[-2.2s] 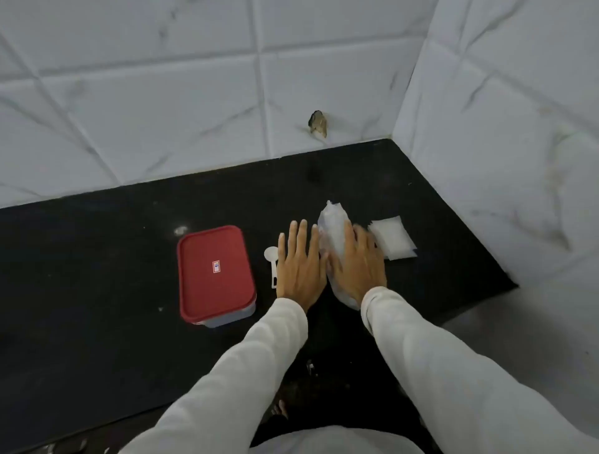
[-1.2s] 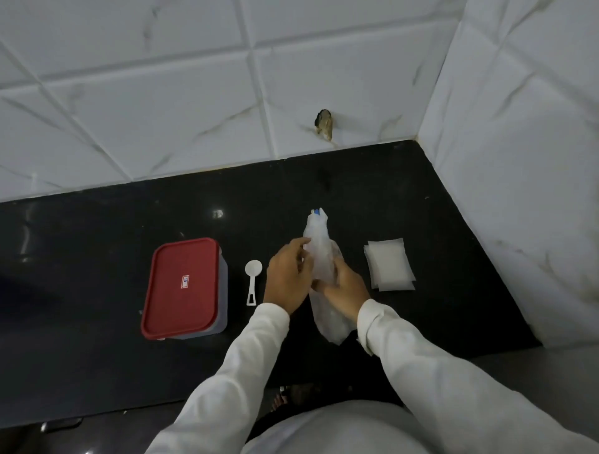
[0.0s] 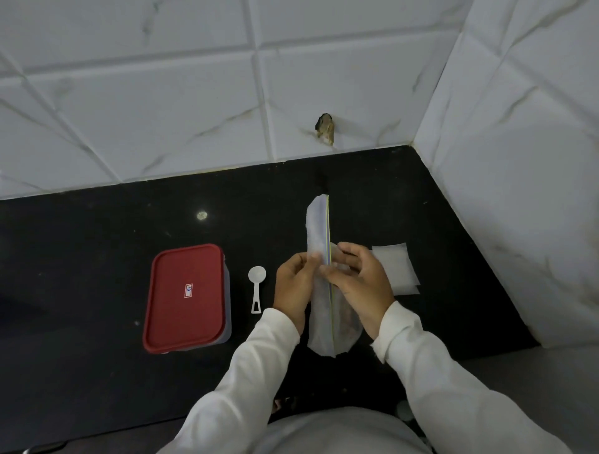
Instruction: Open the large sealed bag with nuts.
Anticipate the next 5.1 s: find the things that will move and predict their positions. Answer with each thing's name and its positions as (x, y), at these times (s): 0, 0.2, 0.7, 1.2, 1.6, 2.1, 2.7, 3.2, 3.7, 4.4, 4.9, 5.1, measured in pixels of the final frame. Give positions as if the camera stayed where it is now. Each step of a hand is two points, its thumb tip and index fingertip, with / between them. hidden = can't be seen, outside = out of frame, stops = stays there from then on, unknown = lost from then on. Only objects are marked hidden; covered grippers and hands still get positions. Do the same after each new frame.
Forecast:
large clear zip bag of nuts with blue seal: (328, 286) (331, 285) (330, 282) (331, 282) (333, 281) (335, 280) (334, 278) (336, 269) (332, 269) (335, 273) (334, 275) (331, 280)
left hand: (319, 254)/(327, 262) (321, 260)/(316, 258) (313, 236)/(330, 244) (323, 244)/(329, 243) (323, 241)/(324, 238) (324, 238)/(332, 231) (331, 240)/(324, 228) (310, 238)/(301, 222) (268, 245)/(265, 234) (311, 209)/(304, 179) (301, 217)/(315, 218) (303, 239)/(296, 236)
right hand: (322, 266)/(334, 245) (327, 259)/(327, 245) (325, 254)/(327, 233) (333, 252)/(332, 237) (336, 247)/(331, 233) (324, 248)/(326, 224) (338, 245)/(331, 232) (363, 242)/(361, 227) (402, 235)/(404, 219) (364, 228)/(359, 228) (368, 237)/(354, 240) (348, 255)/(345, 258)

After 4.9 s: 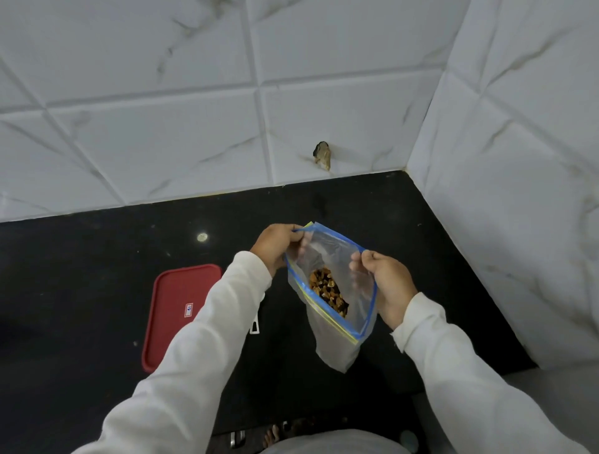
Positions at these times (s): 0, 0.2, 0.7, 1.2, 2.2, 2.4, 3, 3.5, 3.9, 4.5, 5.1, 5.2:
left hand: (298, 238)/(312, 239) (301, 259)/(294, 256) (315, 224)/(321, 236) (315, 232)/(320, 242) (293, 271)/(300, 278) (299, 286)/(309, 291) (309, 290)/(309, 300) (318, 322)/(321, 307) (336, 344)/(335, 346) (324, 366)/(330, 331) (290, 300)/(297, 294) (292, 305)/(294, 300)
right hand: (362, 257)/(350, 260) (344, 275)/(341, 277) (327, 231)/(325, 227) (335, 225)/(325, 246) (332, 276)/(348, 266) (348, 285)/(343, 283) (335, 293)/(348, 296) (350, 313)/(346, 303) (335, 331)/(358, 307) (350, 335)/(340, 327) (350, 298)/(343, 287) (353, 305)/(345, 296)

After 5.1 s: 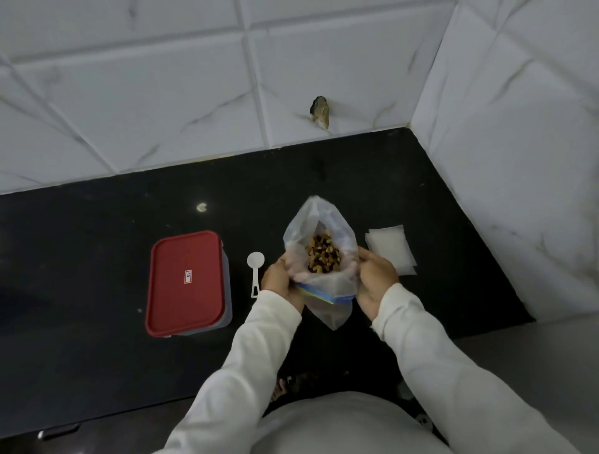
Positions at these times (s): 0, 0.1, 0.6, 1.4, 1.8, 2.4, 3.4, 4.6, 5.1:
large clear zip bag of nuts with blue seal: (322, 258) (323, 263) (325, 269) (324, 270) (324, 272) (328, 271) (329, 271) (330, 272) (334, 281)
left hand: (290, 264)/(297, 258) (292, 269)/(293, 264) (308, 235)/(302, 224) (310, 222)/(314, 222) (311, 226)/(313, 237) (307, 246)/(312, 254) (310, 291)/(316, 281) (306, 312)/(299, 300) (323, 281)/(309, 276)
right hand: (350, 261)/(343, 250) (354, 268)/(345, 259) (331, 244)/(339, 212) (323, 226)/(320, 222) (335, 222)/(333, 232) (348, 243)/(339, 244) (350, 289)/(341, 275) (358, 306)/(353, 290) (346, 278)/(350, 269)

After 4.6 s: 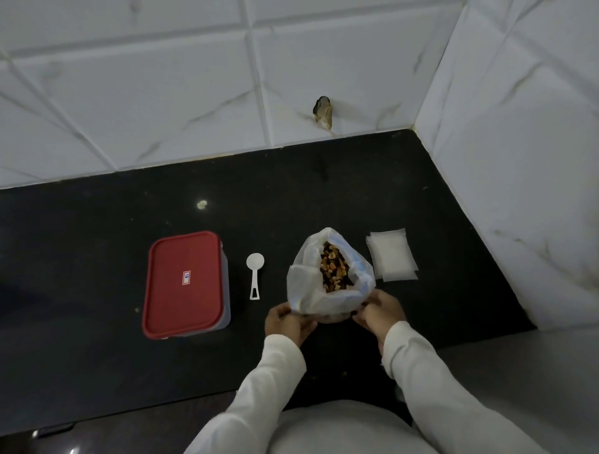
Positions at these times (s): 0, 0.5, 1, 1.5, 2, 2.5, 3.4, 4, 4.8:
large clear zip bag of nuts with blue seal: (330, 275) (334, 284) (332, 284) (334, 281) (334, 277) (329, 273) (331, 289) (332, 268) (340, 265)
left hand: (305, 316)/(298, 303) (323, 284)/(309, 279) (298, 279)/(307, 269) (316, 245)/(319, 241) (340, 269)/(329, 252) (308, 298)/(315, 300) (315, 270)/(321, 253) (317, 270)/(319, 232) (340, 260)/(332, 232)
right hand: (358, 310)/(353, 294) (346, 282)/(350, 272) (360, 271)/(353, 277) (338, 244)/(337, 236) (333, 265)/(338, 245) (344, 306)/(345, 303) (344, 279)/(344, 258) (349, 260)/(349, 230) (399, 248)/(401, 238)

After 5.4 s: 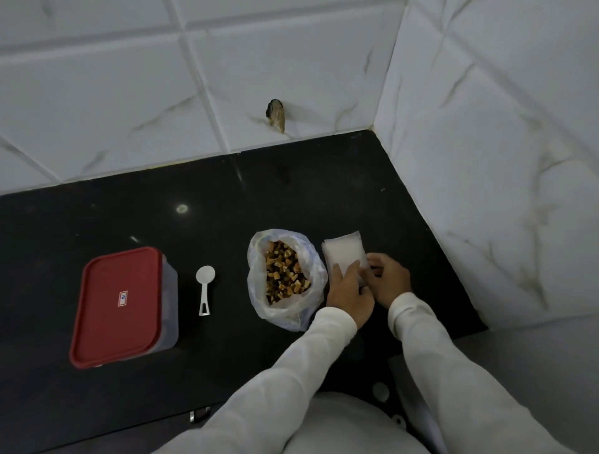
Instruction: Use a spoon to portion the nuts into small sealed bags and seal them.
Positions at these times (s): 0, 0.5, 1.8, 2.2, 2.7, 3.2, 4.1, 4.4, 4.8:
small clear zip bag: (345, 255) (355, 250) (203, 293) (202, 295) (204, 290) (212, 287) stops
left hand: (364, 287)/(357, 259) (366, 280)/(368, 258) (205, 321)/(218, 294) (213, 291)/(215, 288) (210, 286)/(217, 285) (220, 284)/(223, 276) (226, 283)/(233, 281) (229, 282)/(233, 280) (215, 278)/(215, 277)
right hand: (361, 268)/(367, 256) (371, 261)/(372, 258) (226, 285)/(223, 289) (209, 299)/(212, 300) (212, 295)/(209, 295) (225, 287)/(220, 285) (230, 280)/(228, 283) (227, 281)/(222, 284) (239, 275)/(242, 281)

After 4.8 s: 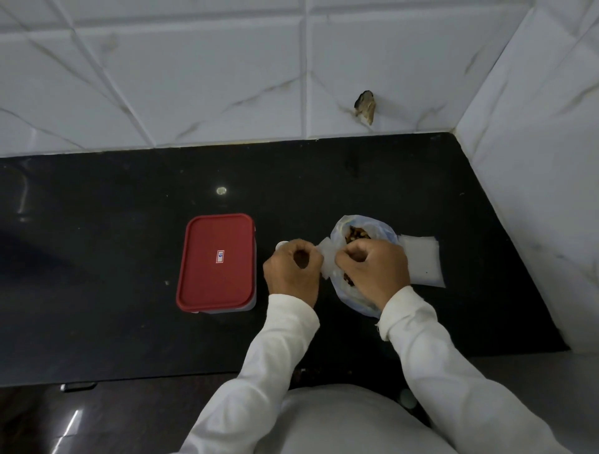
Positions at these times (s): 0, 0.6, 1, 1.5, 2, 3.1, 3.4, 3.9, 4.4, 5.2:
small clear zip bag: (328, 256) (327, 249) (332, 250) (324, 249) (311, 251) (267, 212) (268, 210) (293, 212) (330, 240) (330, 249)
white plastic measuring spoon: (281, 244) (281, 244) (281, 244) (281, 244) (281, 244) (281, 244) (279, 259) (330, 229) (377, 241) (385, 252)
left hand: (315, 251)/(318, 249) (319, 247)/(313, 234) (319, 248)/(319, 234) (293, 231)/(313, 223) (295, 236)/(317, 239) (254, 200)/(279, 206) (253, 197)/(277, 207) (278, 199)/(302, 211) (315, 225)/(332, 234) (316, 238)/(336, 242)
right hand: (337, 251)/(338, 257) (340, 246)/(350, 252) (337, 250)/(344, 234) (322, 243)/(326, 229) (308, 244)/(317, 228) (296, 266)/(295, 266) (275, 264)/(291, 260) (341, 241)/(345, 242) (376, 256)/(375, 251) (377, 262)/(374, 262)

